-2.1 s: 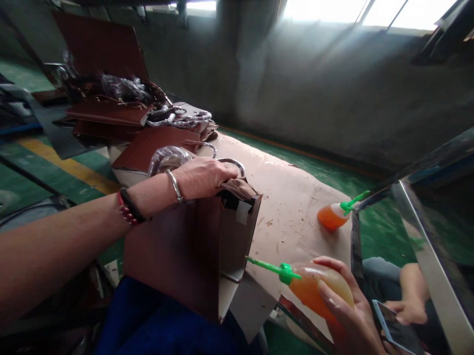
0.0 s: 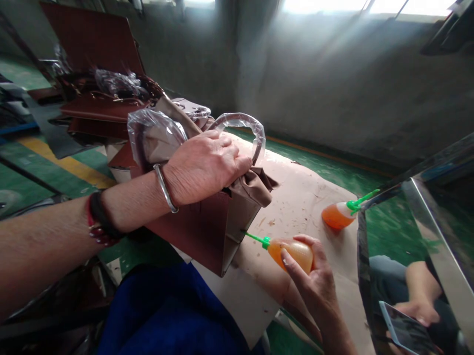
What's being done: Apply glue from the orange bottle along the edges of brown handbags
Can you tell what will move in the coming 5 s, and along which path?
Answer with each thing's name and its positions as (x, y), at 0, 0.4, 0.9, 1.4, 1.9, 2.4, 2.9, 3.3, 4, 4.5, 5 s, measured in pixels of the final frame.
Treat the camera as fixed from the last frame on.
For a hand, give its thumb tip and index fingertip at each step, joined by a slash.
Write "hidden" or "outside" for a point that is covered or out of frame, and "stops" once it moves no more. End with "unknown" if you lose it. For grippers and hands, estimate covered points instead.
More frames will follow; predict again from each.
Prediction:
brown leather handbag with plastic-wrapped handles: (199, 207) (208, 189) (208, 190) (205, 189) (201, 194) (200, 195) (198, 198) (193, 198) (182, 211) (196, 188) (212, 173)
orange glue bottle with green nozzle: (290, 255) (300, 257) (293, 249) (289, 248) (286, 257) (289, 255) (288, 250) (284, 256) (279, 268) (306, 264) (303, 255)
left hand: (240, 162)/(236, 165) (249, 149)/(242, 152) (250, 159)/(245, 166) (245, 165)/(241, 172) (237, 171)/(236, 176) (234, 172)/(234, 178) (230, 178)/(232, 182) (228, 182)/(230, 184) (205, 205)/(212, 206) (231, 168)/(233, 174) (244, 171)/(244, 174)
right hand: (283, 252)/(292, 242) (296, 249)/(305, 242) (288, 242)/(298, 236) (284, 246)/(293, 237) (282, 250)/(290, 240) (283, 254)/(291, 243) (283, 247)/(292, 238) (280, 255)/(287, 245) (276, 265)/(282, 253) (303, 253)/(310, 247) (301, 244)/(308, 240)

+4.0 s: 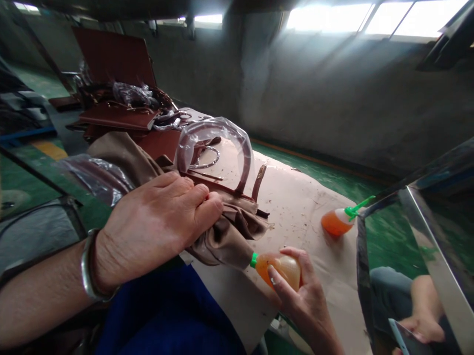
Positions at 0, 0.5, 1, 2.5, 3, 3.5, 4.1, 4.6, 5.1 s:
brown leather handbag with plastic-wrapped handles: (189, 207) (202, 187) (217, 175) hidden hidden hidden (209, 219) (210, 221) (207, 218)
orange glue bottle with green nozzle: (277, 270) (303, 265) (301, 257) (276, 275) (273, 276) (264, 287) (280, 267) (271, 284) (250, 307)
left hand: (210, 202)/(215, 205) (233, 171)/(235, 176) (245, 174)/(245, 177) unknown
right hand: (274, 267)/(281, 255) (300, 254)/(307, 250) (298, 245)/(306, 243) (273, 270)/(280, 258) (271, 269)/(278, 259) (260, 282)/(269, 267) (274, 267)/(282, 255) (263, 283)/(272, 269) (247, 302)/(254, 283)

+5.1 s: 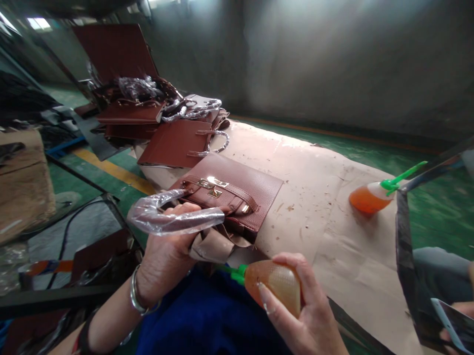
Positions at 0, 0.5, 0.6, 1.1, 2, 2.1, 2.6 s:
orange glue bottle with green nozzle: (272, 284) (276, 281) (287, 272) (283, 270) (272, 274) (274, 273) (275, 281)
right hand: (268, 280)/(275, 261) (269, 279)/(278, 261) (278, 270)/(288, 254) (274, 271)/(283, 255) (266, 273)/(273, 256) (265, 273)/(273, 255) (269, 273)/(278, 261)

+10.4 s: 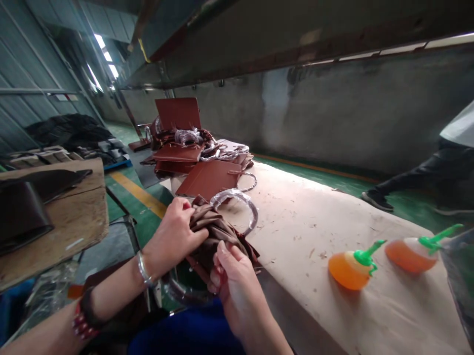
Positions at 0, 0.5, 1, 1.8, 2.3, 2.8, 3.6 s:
brown leather handbag with plastic-wrapped handles: (216, 251) (225, 258) (227, 255) (226, 263) (234, 257) stops
left hand: (206, 228)/(204, 219) (225, 215)/(229, 206) (224, 220)/(230, 203) (210, 223)/(218, 214) (240, 222)/(231, 208) (236, 218)/(234, 220) (235, 220)/(234, 219)
right hand: (218, 240)/(220, 259) (259, 273)/(249, 262) (264, 255)/(259, 257) (261, 219)/(256, 221) (265, 213)/(261, 217) (274, 221)/(266, 218) (268, 242)/(267, 252)

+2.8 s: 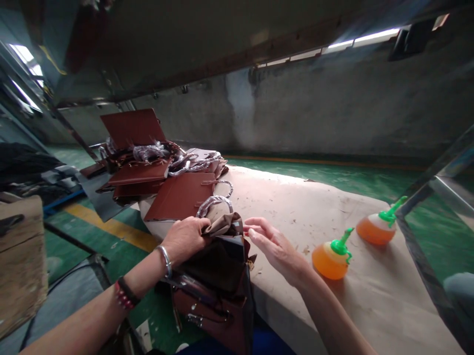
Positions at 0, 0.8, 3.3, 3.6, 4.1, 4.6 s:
brown leather handbag with plastic-wrapped handles: (213, 281) (209, 288) (217, 262) (214, 268) (218, 267) (221, 270)
left hand: (212, 236)/(210, 238) (209, 239)/(209, 237) (247, 223)/(239, 227) (259, 219)/(248, 224) (258, 223)/(251, 227) unknown
right hand: (249, 231)/(242, 229) (245, 258)/(246, 269) (325, 266)/(342, 249) (321, 261)/(334, 247) (325, 266)/(333, 252) (344, 252)/(332, 248)

